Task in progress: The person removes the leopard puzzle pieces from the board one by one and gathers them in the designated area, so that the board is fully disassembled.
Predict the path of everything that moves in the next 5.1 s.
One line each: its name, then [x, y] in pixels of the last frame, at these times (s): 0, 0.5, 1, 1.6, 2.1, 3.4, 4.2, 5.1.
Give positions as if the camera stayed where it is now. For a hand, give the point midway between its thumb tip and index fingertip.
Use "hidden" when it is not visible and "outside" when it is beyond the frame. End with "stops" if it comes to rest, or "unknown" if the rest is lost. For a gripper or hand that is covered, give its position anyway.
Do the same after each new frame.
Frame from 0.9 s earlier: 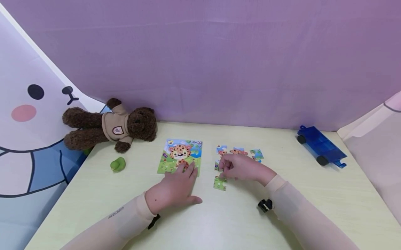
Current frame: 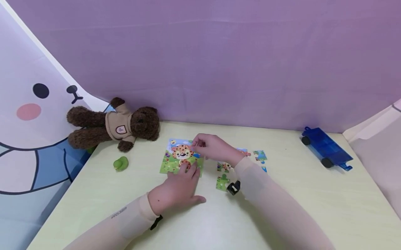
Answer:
leopard body puzzle piece: [183, 165] [183, 165] [183, 165] [183, 165] [183, 165] [183, 165] [183, 164] [203, 156]
right hand: [190, 150] [178, 152] [178, 156] [177, 160] [179, 162] [178, 162] [177, 159] [198, 149]

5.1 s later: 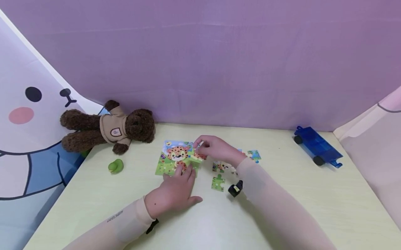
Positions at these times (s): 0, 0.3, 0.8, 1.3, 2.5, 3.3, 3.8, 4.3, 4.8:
leopard body puzzle piece: [198, 157] [218, 163] [242, 178] [244, 189] [241, 188] stops
right hand: [193, 150] [214, 156] [240, 172] [240, 182] [236, 181] [230, 160] [205, 145] [192, 143] [184, 156]

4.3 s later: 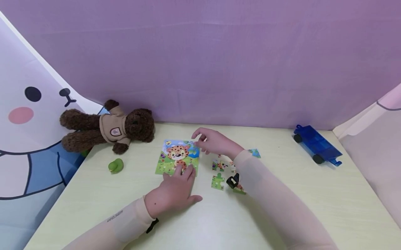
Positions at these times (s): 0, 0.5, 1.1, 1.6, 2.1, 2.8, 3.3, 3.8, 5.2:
green corner puzzle piece with leopard tail: [194, 165] [194, 165] [194, 165] [194, 165] [191, 166] [192, 162] [205, 154] [240, 160] [258, 190]
right hand: [192, 142] [184, 156] [186, 162] [186, 161] [186, 162] [188, 156] [205, 149] [239, 156] [257, 182]

